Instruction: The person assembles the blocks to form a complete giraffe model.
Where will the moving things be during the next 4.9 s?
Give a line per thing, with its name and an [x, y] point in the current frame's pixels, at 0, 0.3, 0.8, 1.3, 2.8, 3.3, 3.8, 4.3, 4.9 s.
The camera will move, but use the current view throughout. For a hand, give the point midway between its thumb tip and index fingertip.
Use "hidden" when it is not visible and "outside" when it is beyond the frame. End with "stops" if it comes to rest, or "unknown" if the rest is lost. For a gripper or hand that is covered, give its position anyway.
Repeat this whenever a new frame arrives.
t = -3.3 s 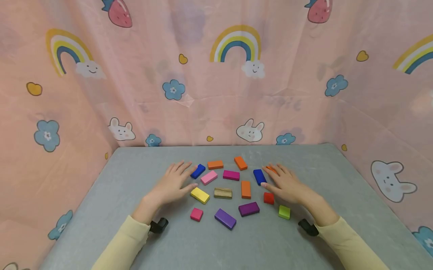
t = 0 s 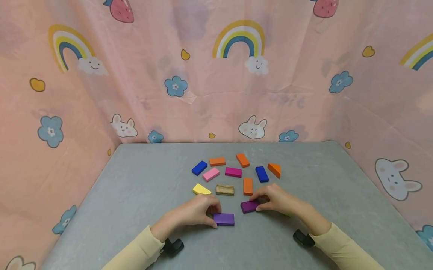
dark purple rectangular block: [250, 206] [250, 206] [250, 206] [250, 206] [230, 204] [224, 208] [223, 208] [223, 208] [227, 209]
right hand: [259, 204] [259, 204] [259, 204] [259, 205] [239, 204] [233, 207] [232, 208] [233, 205] [260, 190]

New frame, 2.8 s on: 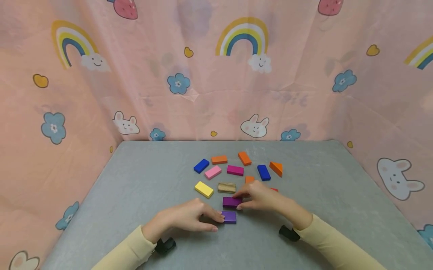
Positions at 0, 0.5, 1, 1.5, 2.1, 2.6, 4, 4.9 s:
orange rectangular block: [250, 180] [250, 180] [250, 180] [250, 180] [250, 180] [250, 180] [247, 187] [250, 192]
left hand: [226, 225] [227, 225] [227, 225] [226, 224] [229, 214] stops
right hand: [241, 203] [235, 205] [234, 206] [235, 203] [262, 188] [262, 186] [254, 184] [260, 191]

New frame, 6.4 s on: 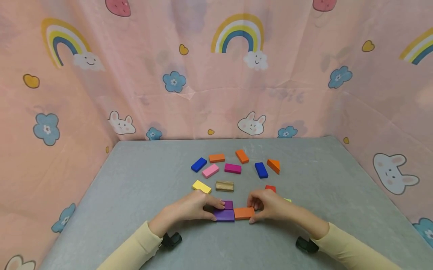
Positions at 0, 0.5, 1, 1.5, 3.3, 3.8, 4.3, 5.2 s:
tan wooden block: [225, 186] [225, 186] [225, 186] [225, 186] [225, 186] [242, 191] [246, 203] [243, 205]
right hand: [254, 213] [255, 213] [256, 215] [255, 212] [235, 186] [251, 191] [256, 203] [252, 205]

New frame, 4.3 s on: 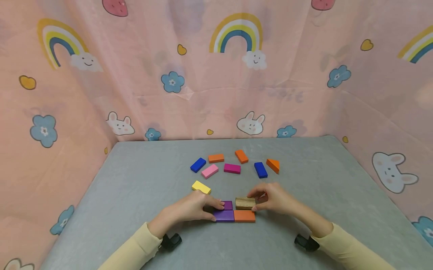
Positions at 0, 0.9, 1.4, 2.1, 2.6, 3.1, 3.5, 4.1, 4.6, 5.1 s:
blue rectangular block: [261, 170] [261, 170] [261, 170] [261, 170] [261, 170] [258, 170] [256, 171] [254, 173] [252, 172] [257, 193]
right hand: [255, 203] [252, 205] [252, 205] [259, 184] [270, 168] [266, 171] [265, 168] [260, 171] [259, 171] [264, 190]

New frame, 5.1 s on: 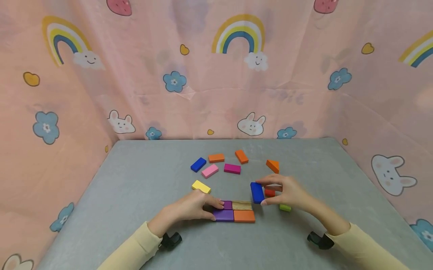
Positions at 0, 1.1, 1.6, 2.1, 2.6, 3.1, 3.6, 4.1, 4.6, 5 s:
blue rectangular block: [257, 193] [254, 231] stops
right hand: [264, 191] [259, 229] [259, 232] stops

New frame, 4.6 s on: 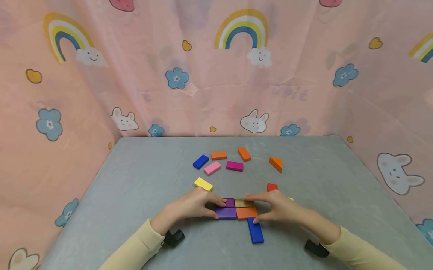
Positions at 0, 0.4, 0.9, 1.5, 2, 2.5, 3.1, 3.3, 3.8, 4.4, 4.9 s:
yellow rectangular block: [204, 184] [204, 184] [204, 184] [204, 185] [203, 184] [201, 184] [201, 185] [201, 186] [200, 189] [212, 218] [217, 227]
left hand: [229, 211] [229, 211] [225, 206] [208, 183] [206, 183] [207, 183] [207, 183] [207, 184] [208, 189] [219, 217] [225, 227]

